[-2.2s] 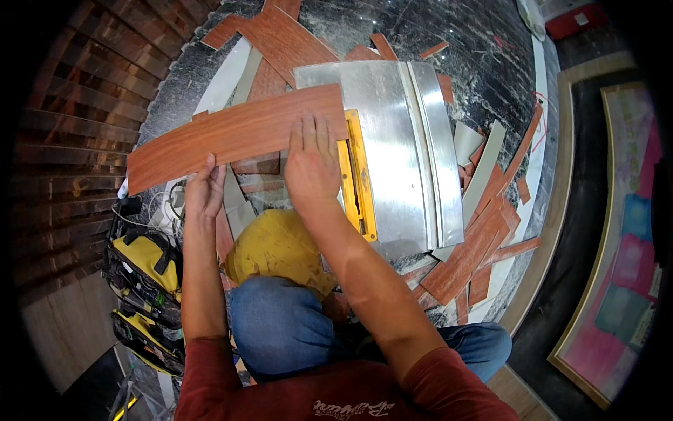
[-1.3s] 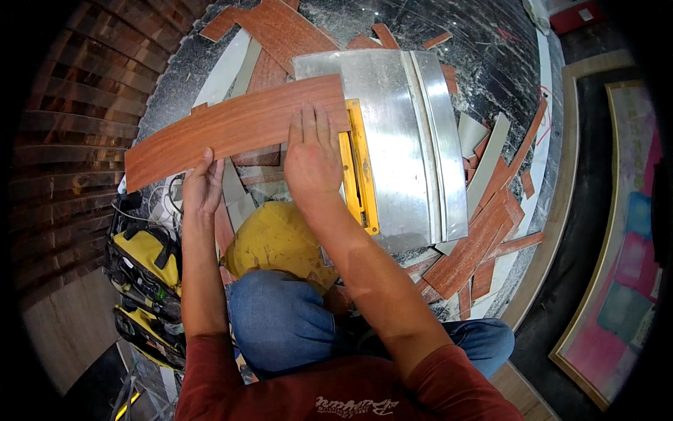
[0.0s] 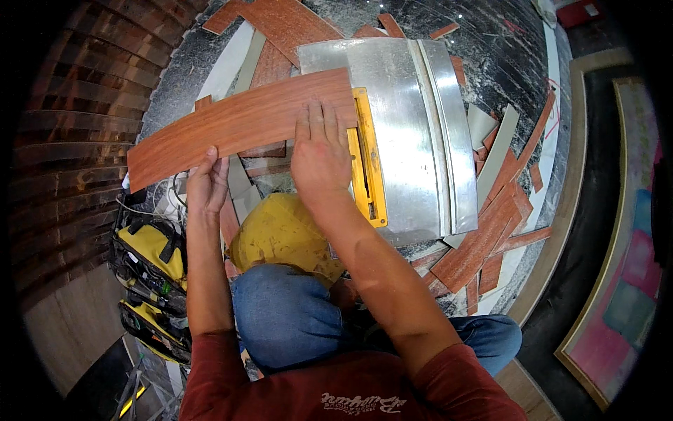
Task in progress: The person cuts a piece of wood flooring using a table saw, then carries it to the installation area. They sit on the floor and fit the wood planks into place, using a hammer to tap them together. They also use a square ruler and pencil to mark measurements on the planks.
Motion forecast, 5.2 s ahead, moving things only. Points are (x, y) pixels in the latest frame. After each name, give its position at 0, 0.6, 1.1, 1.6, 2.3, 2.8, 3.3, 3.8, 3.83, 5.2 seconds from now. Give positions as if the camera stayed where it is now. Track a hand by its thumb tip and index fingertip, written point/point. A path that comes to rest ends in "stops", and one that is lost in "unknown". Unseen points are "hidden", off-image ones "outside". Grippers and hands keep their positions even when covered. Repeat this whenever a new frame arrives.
short wood-grain flooring plank: (244, 119) (245, 123) (245, 129) (245, 134) (248, 141) (249, 147) (252, 151) (253, 156) (254, 156) (254, 171)
left hand: (209, 150)/(208, 143) (211, 154)/(208, 147) (211, 159)/(209, 151) (212, 164)/(209, 157) (212, 172)/(211, 166) (212, 176)/(211, 168) (214, 182)/(212, 175) (214, 186)/(212, 178) (214, 186)/(213, 178) (217, 200)/(214, 189)
right hand: (301, 137)/(305, 107) (304, 140)/(306, 112) (305, 146)/(308, 119) (306, 153)/(310, 123) (303, 163)/(310, 131) (306, 168)/(311, 137) (306, 175)/(313, 142) (307, 180)/(314, 147) (308, 181)/(314, 148) (311, 195)/(316, 163)

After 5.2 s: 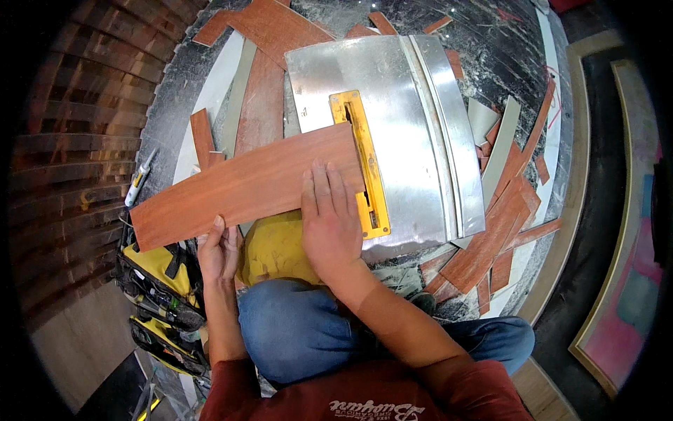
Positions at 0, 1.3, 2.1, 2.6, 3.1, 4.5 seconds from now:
short wood-grain flooring plank: (250, 185) (229, 218) (198, 324) hidden hidden hidden
left hand: (216, 216)/(213, 205) (193, 257)/(186, 238) (157, 400)/(158, 374) unknown
right hand: (310, 207)/(312, 173) (484, 54)/(489, 23) (488, 242)/(483, 236) unknown

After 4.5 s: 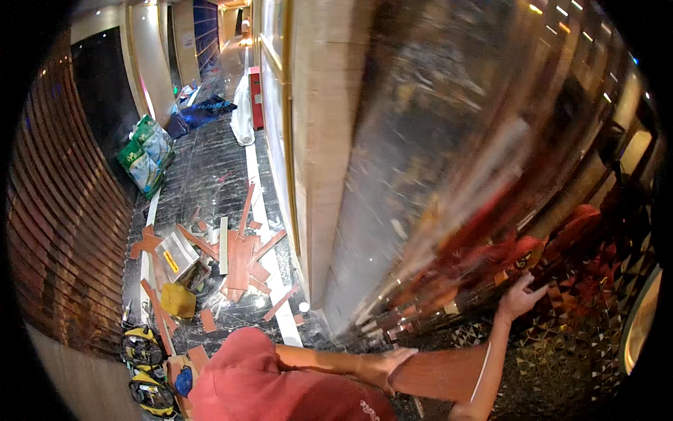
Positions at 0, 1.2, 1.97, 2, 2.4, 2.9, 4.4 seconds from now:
short wood-grain flooring plank: (440, 374) (489, 273) (469, 218) (470, 215) (511, 206) (532, 204) (559, 178)
patterned bronze door with round window: (573, 316) (576, 325) (573, 325) (573, 322) (555, 309) (553, 271) (553, 271)
left hand: (392, 395)/(417, 350) (497, 306)/(482, 276) (480, 230)/(464, 214) (480, 226)/(464, 210) (514, 217)/(508, 207) (534, 214)/(531, 203) (564, 187)/(558, 179)
right hand: (530, 271)/(548, 283) (563, 248)/(580, 252) (545, 299)/(549, 303) (546, 298)/(550, 302) (523, 314)/(525, 323) (518, 313)/(512, 322) (565, 230)/(564, 234)

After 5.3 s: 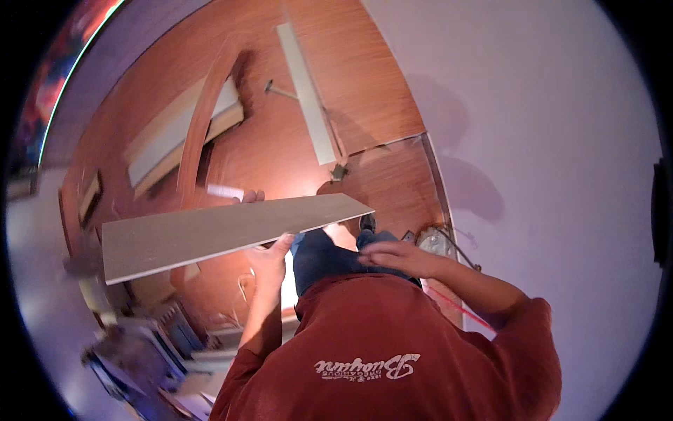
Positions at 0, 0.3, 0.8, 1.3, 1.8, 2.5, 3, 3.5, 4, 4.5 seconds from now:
short wood-grain flooring plank: (240, 228) (279, 143) (356, 202) (359, 177) (372, 153) (383, 145) (379, 144) (384, 146) (378, 143) (384, 144)
left hand: (291, 230)/(243, 199) (329, 160)/(321, 121) (239, 260)/(241, 261) (325, 197)/(328, 196) (326, 169)/(334, 169) (334, 161)/(343, 160) (329, 159)/(340, 159) (318, 163)/(330, 162) (318, 160)/(330, 157) (324, 157)/(335, 154)
right hand: (375, 259)/(364, 258) (337, 162)/(328, 159) (370, 209)/(369, 207) (357, 182)/(360, 183) (377, 152)/(376, 156) (383, 144)/(386, 145) (371, 145)/(376, 147) (385, 143)/(393, 145) (398, 132)/(403, 134) (414, 131)/(420, 132)

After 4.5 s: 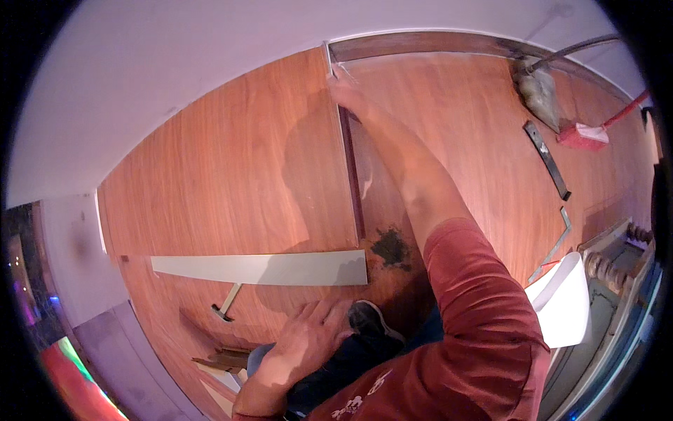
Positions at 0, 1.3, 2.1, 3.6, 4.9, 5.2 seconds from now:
short wood-grain flooring plank: (348, 142) (349, 168) (353, 194) (352, 172) (357, 220) (357, 220)
long flooring plank with pale backing: (258, 268) (258, 268) (258, 268) (258, 268) (237, 276) (251, 255)
left hand: (347, 333)/(347, 302) (353, 356)/(355, 324) (376, 412)/(379, 390) (380, 401)/(376, 380) (273, 274)/(277, 271) (275, 244)/(275, 239)
right hand: (326, 72)/(330, 62) (339, 150)/(349, 135) (355, 235)/(360, 199) (353, 236)/(360, 200) (357, 274)/(359, 264) (369, 247)/(374, 239)

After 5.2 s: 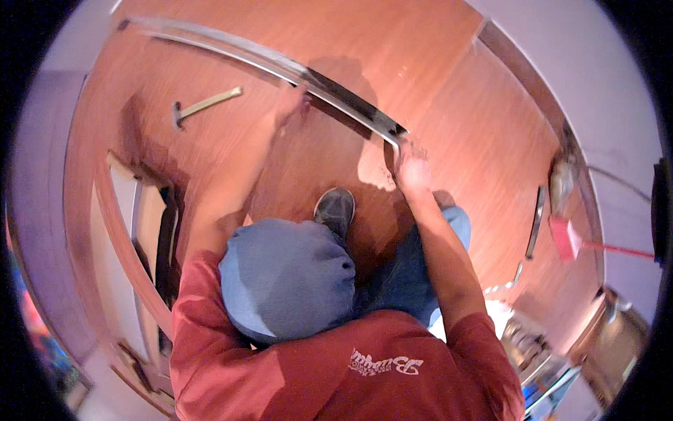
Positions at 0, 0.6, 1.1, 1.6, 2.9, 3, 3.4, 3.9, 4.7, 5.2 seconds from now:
long flooring plank with pale backing: (279, 72) (297, 73) (301, 75) (302, 80) (297, 78) (294, 80) (280, 69) (284, 64) (340, 88) (339, 92)
left hand: (307, 83)/(305, 82) (300, 72)/(296, 78) (294, 66)/(278, 68) (285, 70)/(284, 73) (269, 68)/(278, 71) (255, 63)/(265, 67) (230, 48)/(242, 51) (241, 40)/(251, 44) (379, 127)/(408, 105) (379, 128)/(404, 103)
right hand: (397, 148)/(403, 146) (396, 143)/(400, 140) (392, 138)/(393, 137) (392, 137)/(398, 130) (397, 151)/(404, 131) (399, 154)/(406, 136) (404, 157)/(411, 142) (408, 156)/(414, 143) (393, 147)/(399, 129) (391, 149)/(404, 135)

